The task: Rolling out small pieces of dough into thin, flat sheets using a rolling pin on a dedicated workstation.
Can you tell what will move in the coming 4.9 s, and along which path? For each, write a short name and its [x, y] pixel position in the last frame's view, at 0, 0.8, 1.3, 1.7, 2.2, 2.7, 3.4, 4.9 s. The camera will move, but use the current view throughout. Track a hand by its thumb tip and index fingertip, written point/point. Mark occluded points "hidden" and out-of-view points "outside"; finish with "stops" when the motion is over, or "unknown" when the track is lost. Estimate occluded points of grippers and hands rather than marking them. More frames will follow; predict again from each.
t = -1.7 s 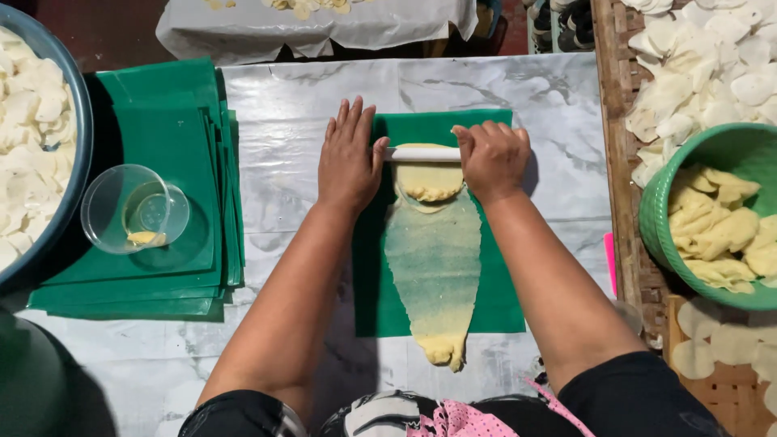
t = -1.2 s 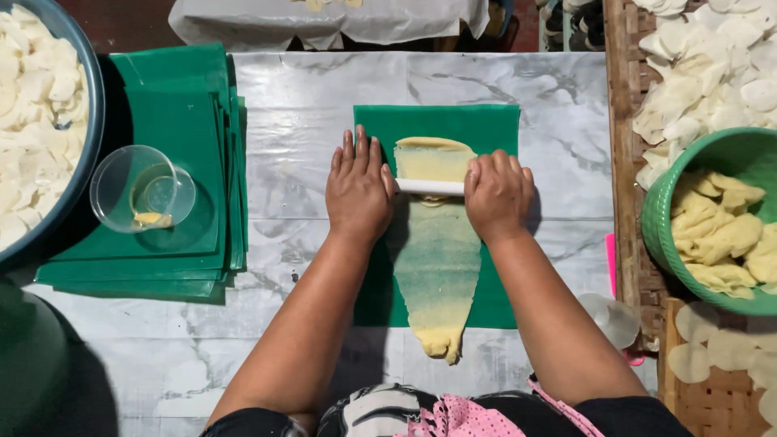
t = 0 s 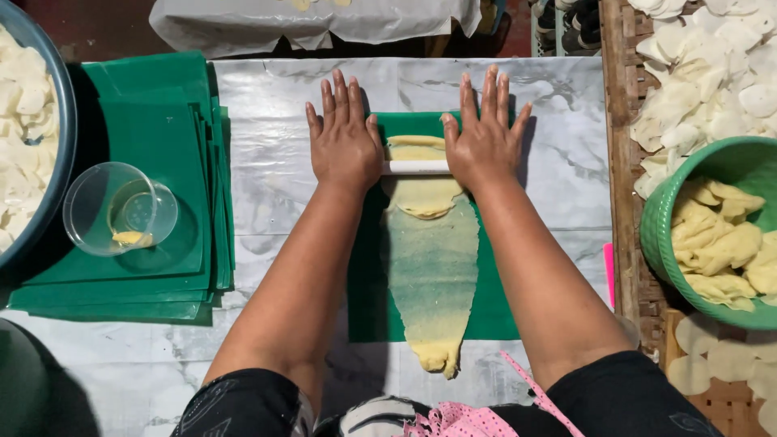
white rolling pin: [419, 168] [423, 197] [424, 162] [426, 160] [424, 163] [422, 164] [418, 145] [426, 173]
left hand: [373, 120]/[352, 81] [392, 161]/[382, 130] [384, 138]/[374, 100] [388, 133]/[371, 96] [384, 128]/[370, 90] [381, 134]/[364, 94] [371, 92]/[347, 54] [379, 124]/[357, 89]
right hand: [447, 118]/[466, 79] [449, 217]/[445, 192] [449, 151]/[465, 119] [449, 135]/[473, 102] [446, 136]/[468, 98] [447, 141]/[480, 102] [440, 96]/[472, 53] [458, 134]/[475, 95]

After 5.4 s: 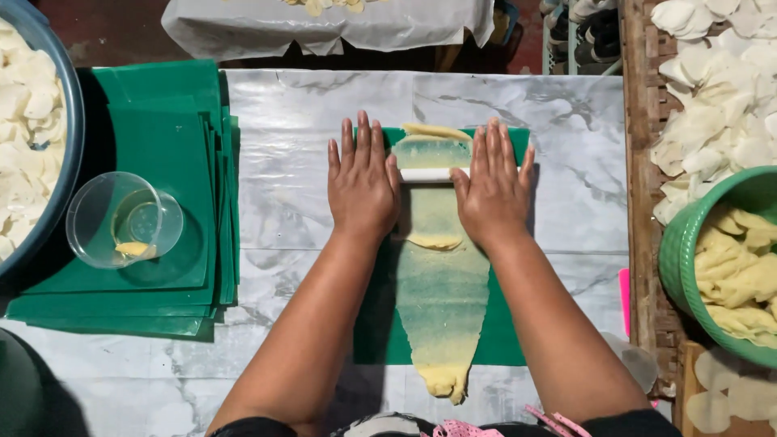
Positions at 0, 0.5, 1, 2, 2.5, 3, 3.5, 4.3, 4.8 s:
white rolling pin: [430, 175] [428, 143] [439, 243] [433, 216] [439, 239] [436, 247] [439, 268] [431, 244] [432, 266]
left hand: [396, 160]/[377, 123] [371, 70]/[353, 41] [393, 216]/[382, 182] [394, 183]/[377, 149] [394, 199]/[375, 153] [396, 215]/[381, 175] [398, 230]/[382, 189] [387, 181]/[368, 141] [391, 242]/[379, 205]
right hand: [454, 171]/[480, 132] [468, 120]/[483, 111] [479, 259]/[475, 233] [457, 192]/[480, 158] [477, 192]/[503, 162] [467, 220]/[486, 184] [475, 231]/[499, 197] [467, 194]/[491, 156] [467, 254]/[480, 218]

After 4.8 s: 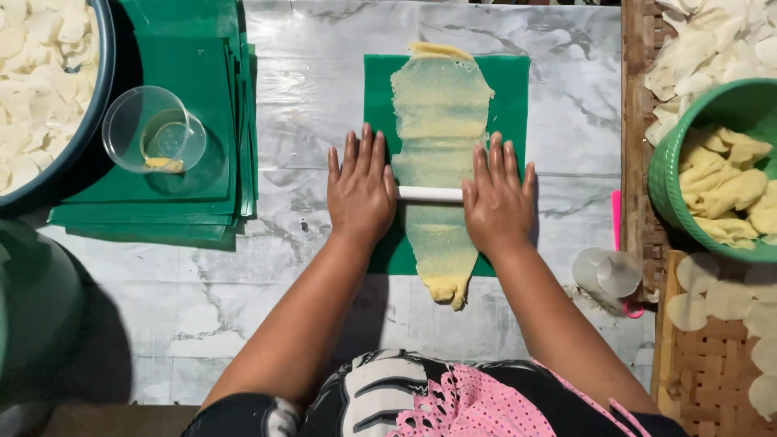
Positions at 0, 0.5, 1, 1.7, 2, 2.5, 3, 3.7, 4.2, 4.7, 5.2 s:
white rolling pin: [431, 194] [436, 213] [439, 250] [422, 293] [443, 255] [425, 272] [434, 258] [451, 252] [417, 271] [397, 237] [399, 225]
small piece of yellow dough: [447, 291] [447, 291] [447, 291] [447, 291] [461, 307] [462, 294] [401, 302] [409, 244] [400, 233] stops
left hand: [390, 168]/[377, 131] [400, 152]/[380, 113] [405, 206]/[386, 165] [410, 303]/[410, 272] [458, 324]/[467, 301] [456, 302]/[465, 288] [411, 316]/[411, 290] [397, 230]/[393, 228] [344, 256]/[323, 223] [365, 215]/[345, 174] [370, 195]/[349, 157]
right hand: [466, 182]/[479, 145] [472, 158]/[491, 123] [466, 218]/[482, 181] [471, 307]/[467, 285] [497, 293]/[494, 268] [478, 286]/[464, 272] [490, 283]/[485, 262] [498, 284]/[508, 260] [460, 273]/[460, 256] [420, 221]/[438, 182] [421, 207]/[447, 198]

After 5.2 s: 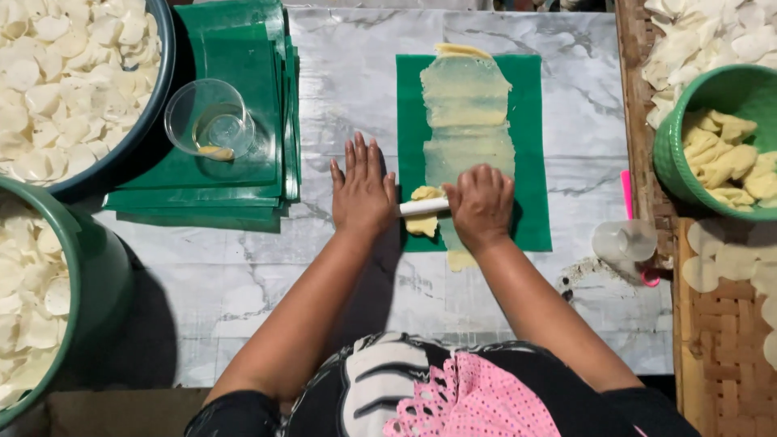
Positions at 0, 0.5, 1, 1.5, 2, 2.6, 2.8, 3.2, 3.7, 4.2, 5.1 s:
white rolling pin: [421, 208] [425, 225] [426, 222] [427, 236] [423, 209] [430, 218] [423, 216] [432, 245] [423, 205] [423, 205] [413, 170]
left hand: [396, 180]/[375, 147] [396, 193]/[380, 160] [395, 191]/[379, 153] [400, 232]/[387, 196] [393, 183]/[377, 150] [394, 216]/[383, 182] [380, 178]/[362, 143] [394, 257]/[388, 225] [387, 199]/[371, 165] [385, 198]/[367, 164] [378, 149]/[362, 123]
right hand: [442, 190]/[464, 183] [455, 201]/[466, 197] [447, 202]/[465, 167] [461, 245]/[460, 215] [449, 195]/[467, 162] [451, 214]/[470, 178] [446, 183]/[462, 154] [458, 252]/[467, 214] [445, 198]/[464, 161] [439, 206]/[447, 170] [422, 161]/[439, 126]

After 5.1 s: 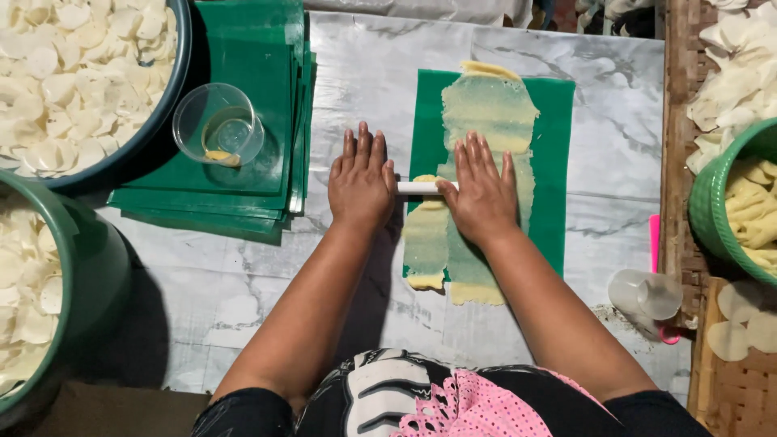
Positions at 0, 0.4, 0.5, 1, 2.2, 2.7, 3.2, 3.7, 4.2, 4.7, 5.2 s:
white rolling pin: [427, 188] [440, 206] [438, 193] [434, 218] [419, 181] [427, 195] [427, 204] [435, 206] [432, 217] [429, 222] [429, 207]
left hand: [393, 163]/[380, 133] [392, 197]/[382, 163] [391, 173]/[379, 140] [368, 176]/[363, 149] [410, 202]/[412, 183] [389, 169]/[378, 136] [387, 195]/[374, 159] [384, 193]/[370, 161] [389, 198]/[378, 162] [389, 218]/[379, 183] [394, 183]/[379, 151]
right hand: [438, 181]/[459, 144] [438, 222]/[463, 180] [434, 196]/[461, 155] [465, 236]/[467, 208] [461, 203]/[456, 180] [442, 193]/[466, 156] [445, 217]/[465, 175] [441, 212]/[461, 174] [450, 215]/[472, 179] [453, 235]/[468, 197] [450, 194]/[469, 158]

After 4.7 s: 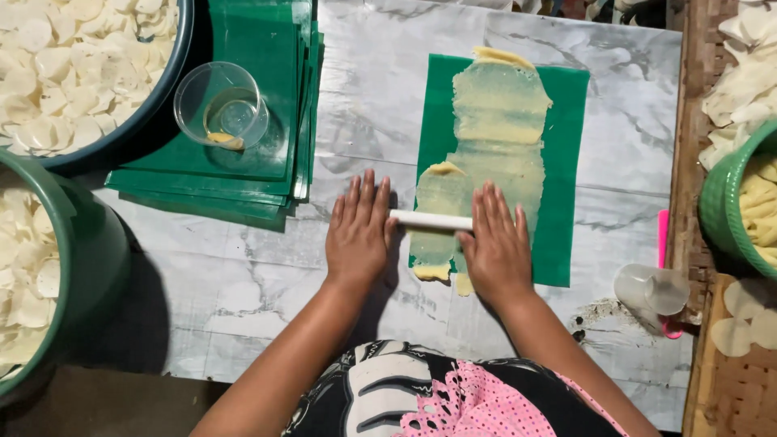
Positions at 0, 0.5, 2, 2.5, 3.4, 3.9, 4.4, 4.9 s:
white rolling pin: [433, 221] [433, 206] [445, 213] [439, 167] [436, 174] [432, 176] [429, 237] [441, 237]
left hand: [394, 216]/[384, 180] [399, 180]/[384, 149] [407, 209]/[394, 171] [410, 104]/[384, 75] [405, 128]/[386, 94] [399, 129]/[378, 98] [382, 253]/[384, 218] [408, 195]/[390, 158]
right hand: [457, 235]/[473, 196] [455, 193]/[475, 157] [451, 226]/[480, 184] [458, 114]/[486, 79] [450, 148]/[474, 107] [446, 146]/[478, 103] [472, 257]/[470, 227] [471, 207]/[487, 170]

